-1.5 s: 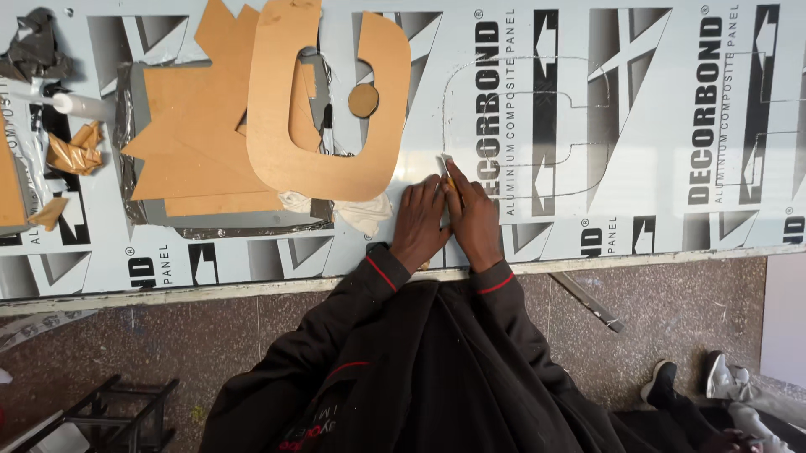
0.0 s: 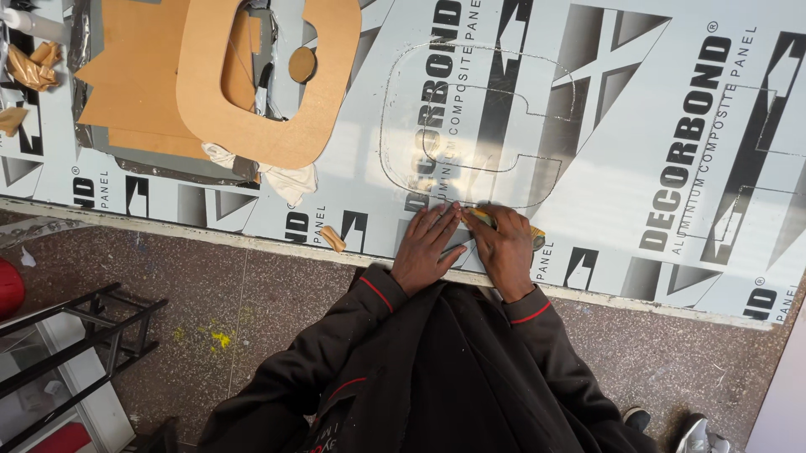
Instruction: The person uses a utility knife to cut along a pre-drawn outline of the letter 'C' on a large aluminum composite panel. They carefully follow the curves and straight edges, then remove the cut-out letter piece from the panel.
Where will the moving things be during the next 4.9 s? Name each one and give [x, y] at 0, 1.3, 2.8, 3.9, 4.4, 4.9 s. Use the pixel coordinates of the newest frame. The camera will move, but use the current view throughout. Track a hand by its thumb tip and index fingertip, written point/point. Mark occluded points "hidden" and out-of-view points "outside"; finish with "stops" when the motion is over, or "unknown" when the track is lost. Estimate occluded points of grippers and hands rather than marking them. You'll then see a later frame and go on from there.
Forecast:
yellow utility knife: [496, 223] [476, 210] [525, 257] [507, 236] [557, 243] [571, 228]
left hand: [468, 245]/[462, 214] [430, 224]/[433, 207] [515, 247]/[524, 235] [498, 230]/[508, 212] [538, 242]/[548, 217] [548, 233]/[560, 203]
right hand: [471, 225]/[464, 214] [449, 216]/[437, 205] [514, 254]/[528, 234] [503, 240]/[514, 214] [546, 242]/[556, 219] [562, 225]/[571, 205]

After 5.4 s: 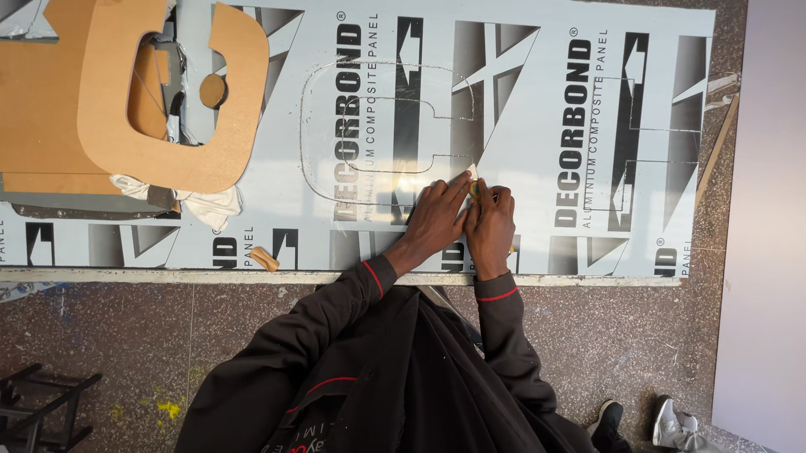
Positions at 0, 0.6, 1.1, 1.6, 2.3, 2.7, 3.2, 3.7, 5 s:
yellow utility knife: [482, 201] [467, 225] [505, 172] [518, 145] [495, 140] [490, 133] [482, 130] [481, 130] [479, 165]
left hand: [465, 211]/[471, 181] [451, 216]/[447, 198] [482, 191]/[481, 161] [513, 205]/[490, 160] [505, 208]/[471, 160] [503, 206]/[468, 159] [499, 203]/[462, 158] [503, 205]/[465, 159] [467, 169]/[475, 138]
right hand: [474, 202]/[480, 183] [458, 248]/[469, 208] [501, 187]/[501, 161] [521, 155]/[511, 135] [496, 155]/[484, 136] [495, 146]/[482, 129] [491, 142]/[474, 125] [487, 143]/[472, 129] [472, 171]/[485, 151]

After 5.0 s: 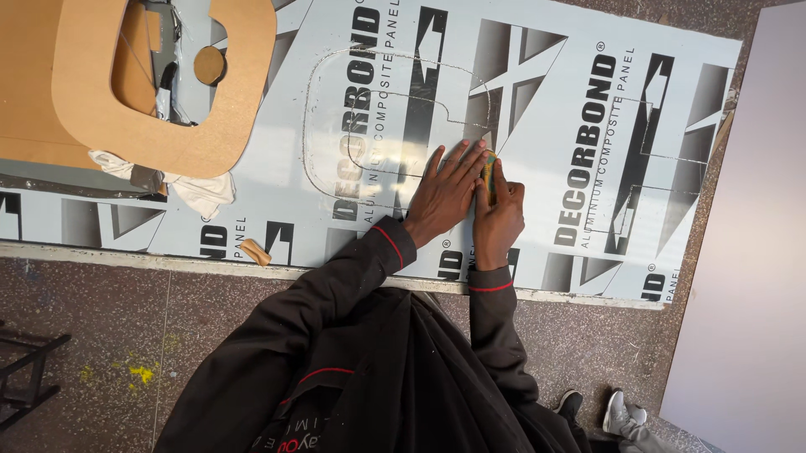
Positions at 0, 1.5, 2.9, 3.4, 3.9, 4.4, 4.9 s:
yellow utility knife: [487, 179] [479, 161] [495, 167] [499, 169] [526, 96] [520, 84] [519, 83]
left hand: [476, 182]/[489, 152] [341, 128]/[291, 104] [476, 157]/[476, 114] [473, 112]/[469, 72] [508, 138]/[508, 99] [518, 140]/[501, 88] [516, 135]/[500, 84]
right hand: [480, 184]/[496, 164] [467, 167]/[490, 152] [487, 174]/[507, 160] [491, 175]/[508, 162] [527, 108]/[517, 87] [521, 100]/[508, 85] [519, 97]/[506, 79]

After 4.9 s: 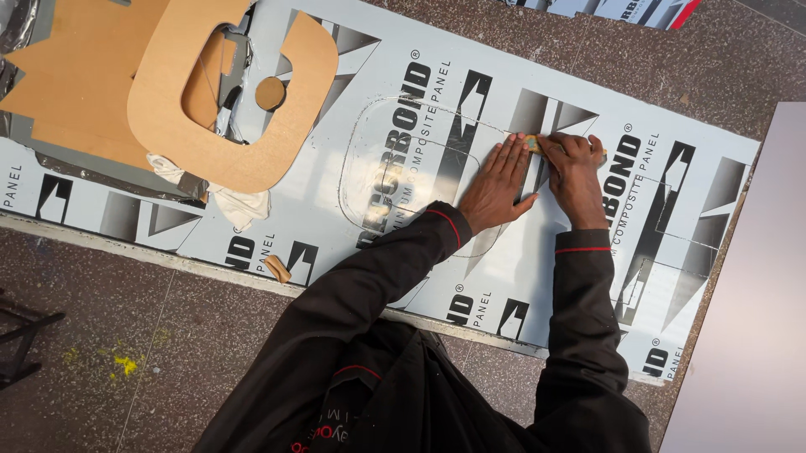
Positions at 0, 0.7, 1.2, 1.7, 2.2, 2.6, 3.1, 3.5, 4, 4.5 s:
yellow utility knife: [548, 146] [548, 121] [527, 116] [526, 105] [522, 84] [524, 78] [509, 80] [508, 85] [496, 89] [516, 102]
left hand: [539, 193]/[530, 145] [536, 189]/[516, 131] [530, 180]/[501, 129] [520, 168]/[496, 123] [525, 161]/[495, 112] [524, 160]/[492, 110] [521, 159]/[482, 110] [519, 158]/[479, 111] [512, 156]/[470, 112] [508, 169]/[485, 118]
right hand: [545, 158]/[536, 140] [541, 137]/[524, 119] [526, 136]/[505, 116] [522, 127]/[504, 110] [540, 109]/[502, 91] [533, 100]/[502, 86] [512, 99]/[481, 86] [520, 105]/[482, 90] [494, 105]/[469, 94] [514, 120]/[492, 100]

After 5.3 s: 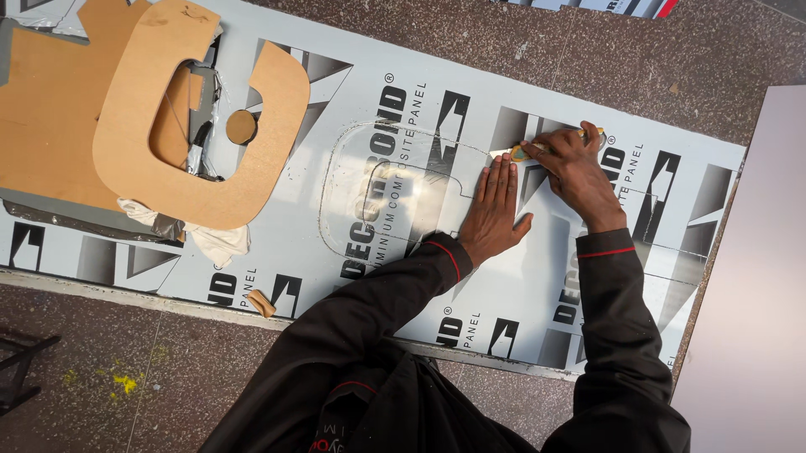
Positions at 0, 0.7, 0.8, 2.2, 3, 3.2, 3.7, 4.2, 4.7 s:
yellow utility knife: [548, 145] [543, 138] [540, 138] [527, 116] [529, 132] [524, 122] [527, 157] [519, 225] [524, 215]
left hand: [530, 215]/[515, 165] [531, 210]/[507, 157] [530, 208]/[505, 156] [523, 195]/[496, 146] [517, 203]/[495, 153] [518, 203]/[494, 154] [506, 192]/[491, 147] [502, 232]/[515, 206] [512, 238]/[514, 196]
right hand: [546, 168]/[525, 151] [542, 160]/[512, 137] [540, 161]/[509, 137] [536, 133]/[497, 120] [525, 149]/[500, 136] [523, 143]/[498, 135] [531, 171]/[532, 144] [511, 235]/[517, 207] [513, 217]/[512, 195]

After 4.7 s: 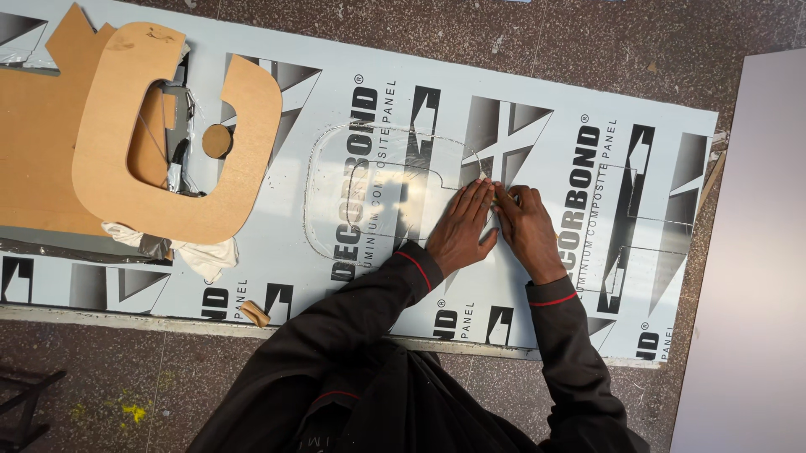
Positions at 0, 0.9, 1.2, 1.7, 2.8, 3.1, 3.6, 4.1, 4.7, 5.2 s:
yellow utility knife: [506, 205] [513, 193] [479, 193] [390, 248] [333, 249] stops
small round tan disc: [217, 141] [217, 141] [217, 141] [217, 141] [429, 181] [500, 167] [465, 138] [444, 134] [427, 129] [450, 139]
left hand: [497, 229]/[494, 187] [498, 230]/[491, 177] [483, 221]/[474, 175] [382, 218]/[388, 209] [373, 206]/[388, 181] [406, 217]/[398, 171] [407, 224]/[395, 169] [408, 221]/[397, 167] [410, 218]/[399, 168] [415, 185]/[415, 146]
right hand: [496, 208]/[493, 186] [496, 196]/[492, 174] [475, 191]/[479, 165] [386, 240]/[397, 214] [433, 188]/[437, 173] [500, 169]/[507, 148] [463, 134]/[460, 118] [436, 131]/[430, 118] [418, 127]/[412, 115] [446, 148]/[458, 123]

